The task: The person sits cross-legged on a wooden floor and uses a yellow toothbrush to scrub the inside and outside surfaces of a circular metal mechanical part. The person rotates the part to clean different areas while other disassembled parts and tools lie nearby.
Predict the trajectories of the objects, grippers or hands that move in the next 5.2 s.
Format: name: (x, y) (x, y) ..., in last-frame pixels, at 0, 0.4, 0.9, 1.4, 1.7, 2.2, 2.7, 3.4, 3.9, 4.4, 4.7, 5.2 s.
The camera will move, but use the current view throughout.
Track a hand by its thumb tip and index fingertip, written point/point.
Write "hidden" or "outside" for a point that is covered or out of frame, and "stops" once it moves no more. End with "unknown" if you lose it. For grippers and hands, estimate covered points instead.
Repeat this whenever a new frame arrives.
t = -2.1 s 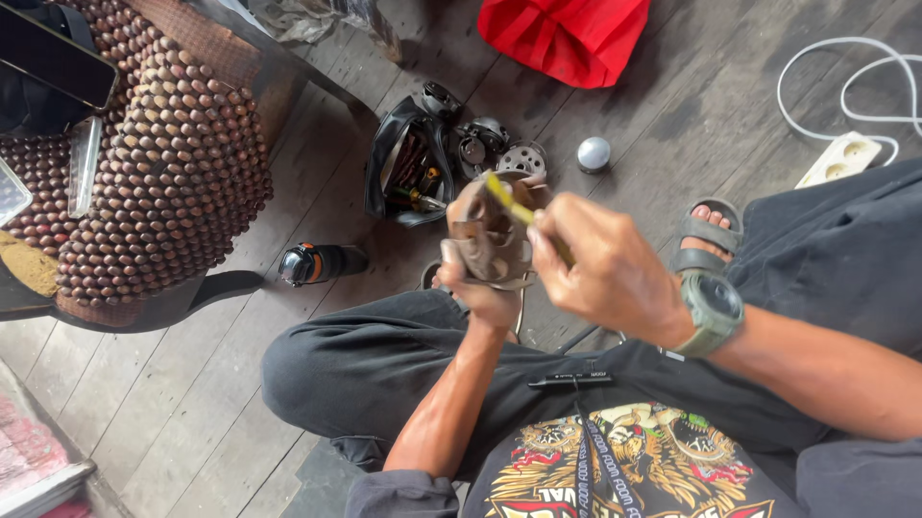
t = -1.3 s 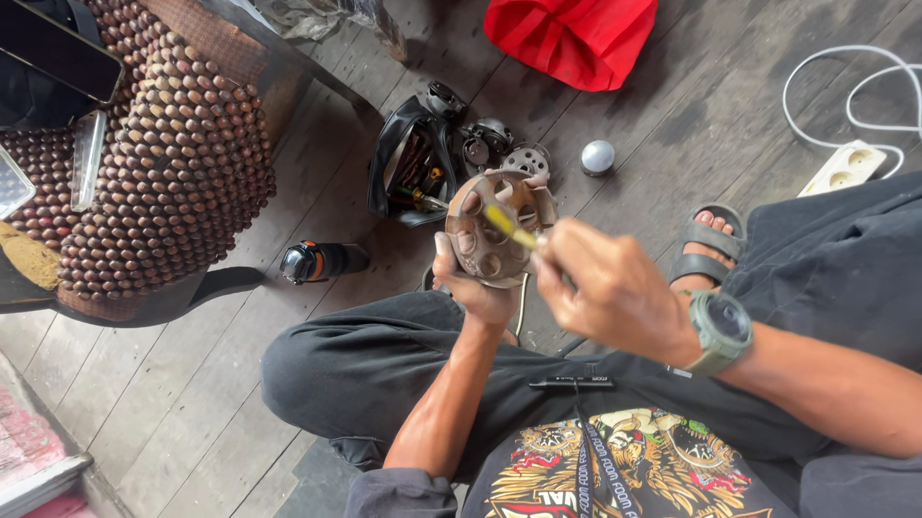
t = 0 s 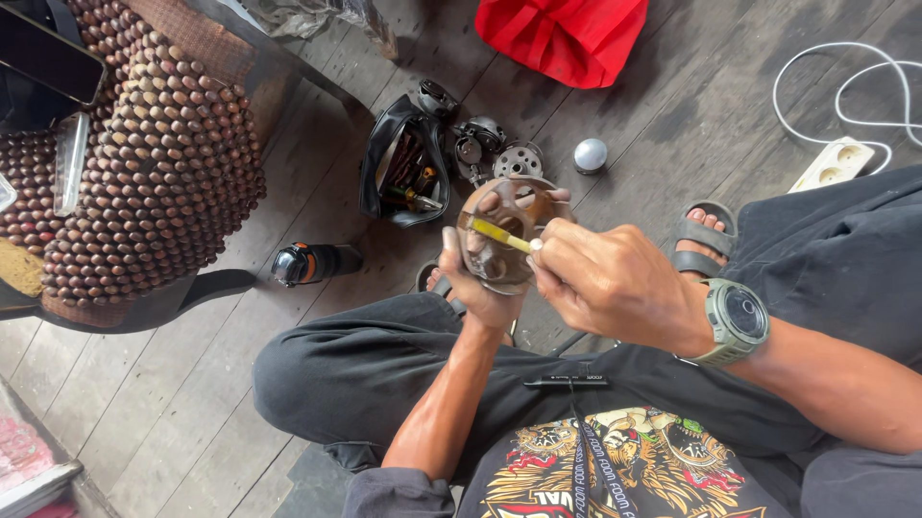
round perforated metal part: (506, 235) (514, 233) (514, 233) (516, 230) (517, 231) (516, 232) (515, 230) (527, 236) (529, 240) (503, 223) (510, 221) (526, 228)
yellow toothbrush: (527, 246) (534, 247) (533, 243) (538, 239) (535, 239) (535, 240) (537, 238) (534, 233) (533, 233) (573, 224) (569, 220) (553, 214)
left hand: (445, 234)/(499, 189) (446, 223)/(510, 180) (443, 222)/(512, 178) (451, 222)/(524, 174) (453, 219)/(525, 173) (448, 224)/(521, 176) (445, 219)/(521, 172) (456, 221)/(518, 191) (461, 222)/(528, 196) (427, 203)/(491, 193) (447, 202)/(506, 187) (467, 202)/(538, 177)
right hand: (539, 255)/(562, 281) (543, 255)/(571, 285) (544, 249)/(569, 282) (547, 247)/(569, 279) (546, 246)/(567, 281) (548, 249)/(564, 280) (551, 248)/(563, 277) (546, 241)/(560, 272) (546, 244)/(558, 272) (586, 235)/(606, 240) (588, 228)/(595, 234) (589, 221)/(571, 228)

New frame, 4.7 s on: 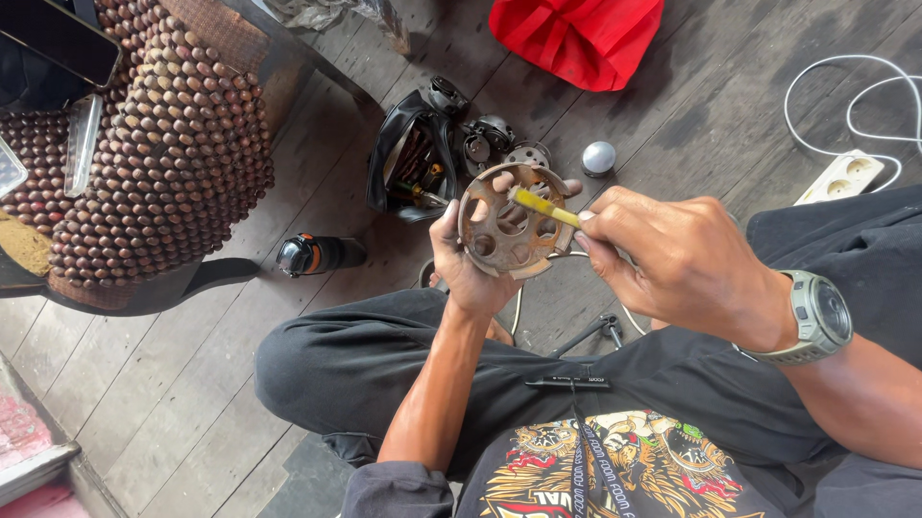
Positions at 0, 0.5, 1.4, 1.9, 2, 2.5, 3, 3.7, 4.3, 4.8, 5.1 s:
round perforated metal part: (516, 220) (531, 227) (533, 234) (531, 233) (533, 232) (529, 232) (532, 231) (527, 229) (530, 234) stops
yellow toothbrush: (575, 220) (559, 214) (559, 225) (556, 222) (572, 205) (570, 205) (562, 211) (566, 204) (553, 226) (563, 229) (550, 242)
left hand: (454, 199)/(513, 185) (474, 200)/(545, 177) (479, 201)/(550, 187) (477, 206)/(542, 188) (472, 204)/(545, 180) (468, 208)/(529, 193) (473, 211)/(532, 190) (464, 212)/(502, 222) (476, 207)/(543, 188) (479, 206)/(548, 187) (484, 206)/(552, 194)
right hand: (594, 229)/(601, 235) (594, 222)/(577, 228) (570, 238)/(584, 236) (573, 229)/(586, 236) (591, 207)/(610, 225) (580, 209)/(599, 224) (575, 214)/(594, 232) (576, 208)/(595, 223) (572, 233)/(584, 242) (580, 230)/(595, 242) (563, 246)/(577, 256)

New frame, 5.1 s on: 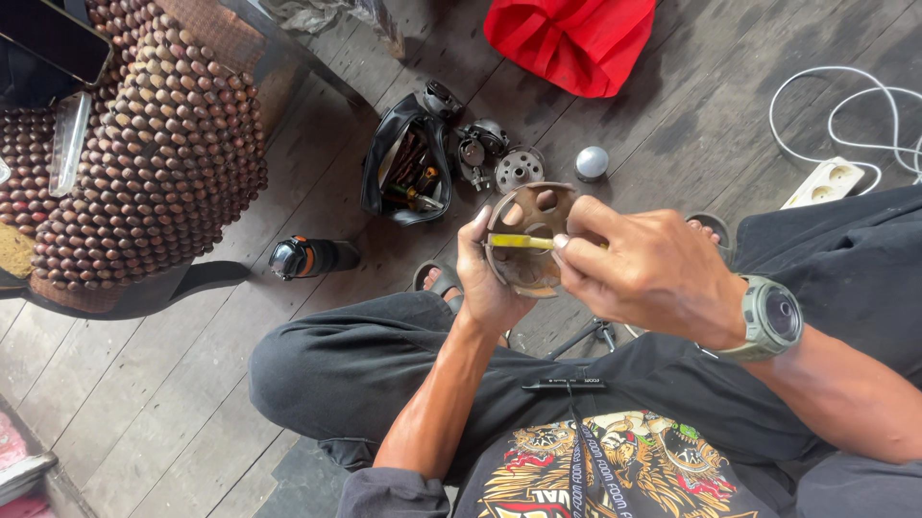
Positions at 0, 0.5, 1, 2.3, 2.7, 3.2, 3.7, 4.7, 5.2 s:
left hand: (484, 207)/(552, 196) (485, 197)/(553, 171) (447, 237)/(555, 182) (452, 251)/(559, 184) (452, 246)/(556, 189) (477, 251)/(571, 196) (480, 246)/(572, 194) (470, 240)/(569, 190) (452, 235)/(542, 199)

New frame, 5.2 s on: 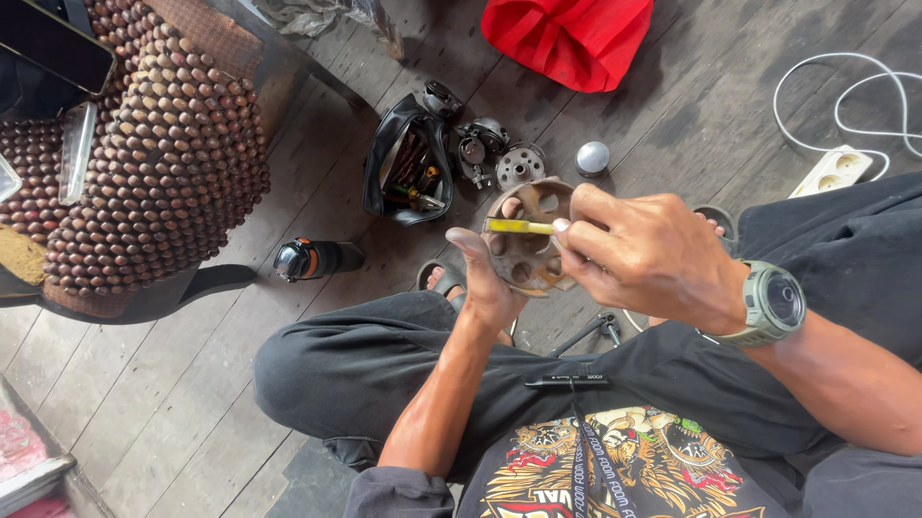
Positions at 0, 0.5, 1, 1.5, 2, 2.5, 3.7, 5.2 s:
yellow toothbrush: (550, 229) (552, 229) (548, 230) (543, 231) (537, 233) (539, 229) (552, 211) (551, 206)
left hand: (449, 234)/(539, 197) (444, 232)/(547, 182) (434, 238)/(544, 180) (452, 245)/(546, 190) (438, 235)/(546, 185) (448, 238)/(550, 189) (459, 203)/(537, 168) (465, 212)/(530, 183)
right hand: (564, 231)/(585, 244) (568, 232)/(584, 247) (563, 232)/(574, 247) (559, 233)/(575, 248) (552, 234)/(568, 250) (556, 232)/(570, 245) (570, 216)/(580, 224) (559, 220)/(576, 217)

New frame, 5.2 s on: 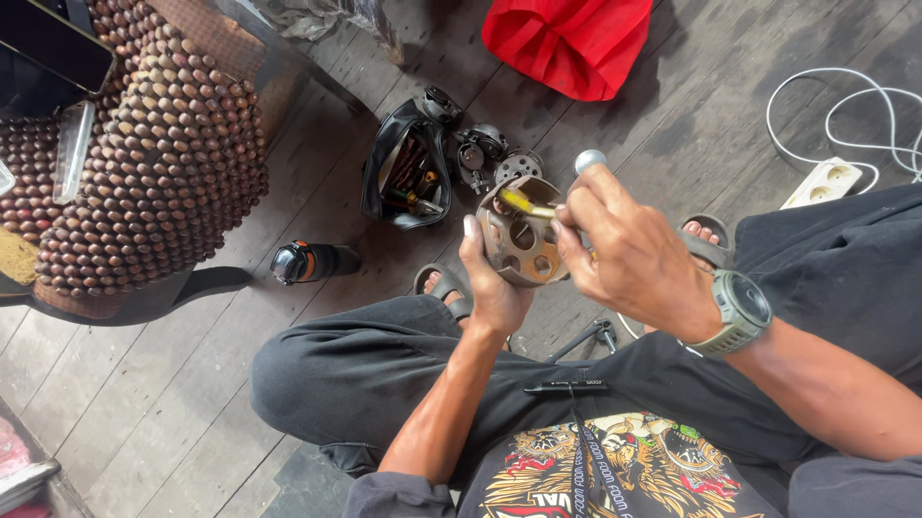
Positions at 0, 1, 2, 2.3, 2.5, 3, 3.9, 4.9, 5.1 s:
round perforated metal part: (521, 232) (523, 237) (516, 226) (518, 213) (513, 212) (505, 205) (499, 205) stops
yellow toothbrush: (552, 213) (571, 199) (574, 199) (541, 222) (525, 236) (503, 227) (493, 227) (486, 243) (494, 227)
left hand: (466, 219)/(531, 190) (452, 208)/(538, 178) (457, 211)/(513, 160) (467, 224)/(496, 149) (439, 209)/(492, 147) (447, 205)/(481, 145) (437, 210)/(456, 150) (434, 217)/(455, 155) (441, 225)/(466, 152)
right hand: (559, 227)/(576, 224) (579, 206)/(596, 207) (587, 202)/(588, 194) (552, 231)/(556, 220) (536, 246)/(548, 232) (514, 241)/(530, 239) (509, 254)/(517, 250) (503, 267)/(517, 266) (505, 242)/(522, 252)

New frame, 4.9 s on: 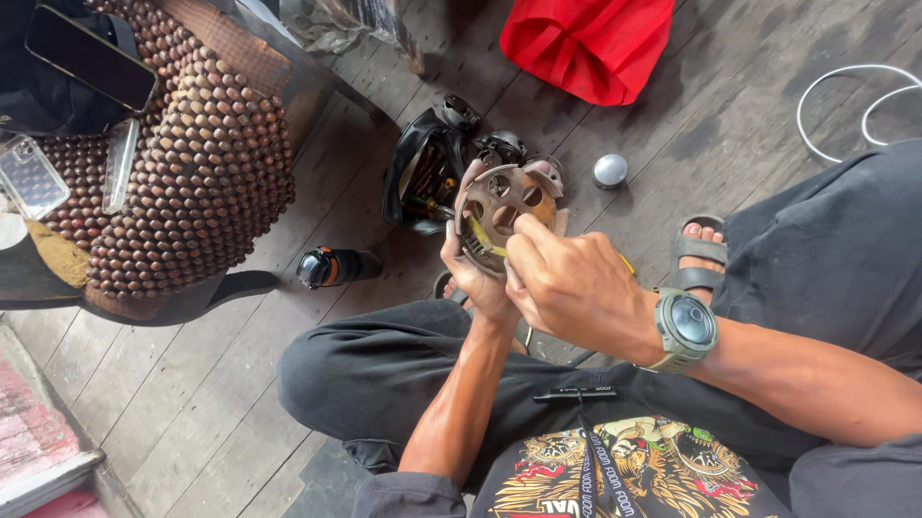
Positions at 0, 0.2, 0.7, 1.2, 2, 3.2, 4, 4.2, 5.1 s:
round perforated metal part: (509, 216) (509, 216) (508, 215) (500, 223) (511, 228) (510, 234) (502, 235) stops
yellow toothbrush: (500, 250) (507, 234) (502, 245) (541, 217) (536, 207) (529, 216) (542, 202) (541, 202) (531, 204)
left hand: (450, 224)/(471, 164) (456, 232)/(480, 162) (452, 232)/(468, 165) (434, 231)/(453, 160) (444, 224)/(480, 167) (446, 239)/(481, 178) (431, 243)/(461, 180) (434, 241)/(464, 179) (429, 237)/(468, 176)
right hand: (517, 274)/(530, 273) (519, 250)/(535, 259) (512, 258)/(521, 264) (550, 226)/(568, 228) (543, 209)/(565, 216) (536, 215)/(560, 225) (554, 205)/(567, 216) (553, 202)/(571, 216) (542, 208)/(557, 221)

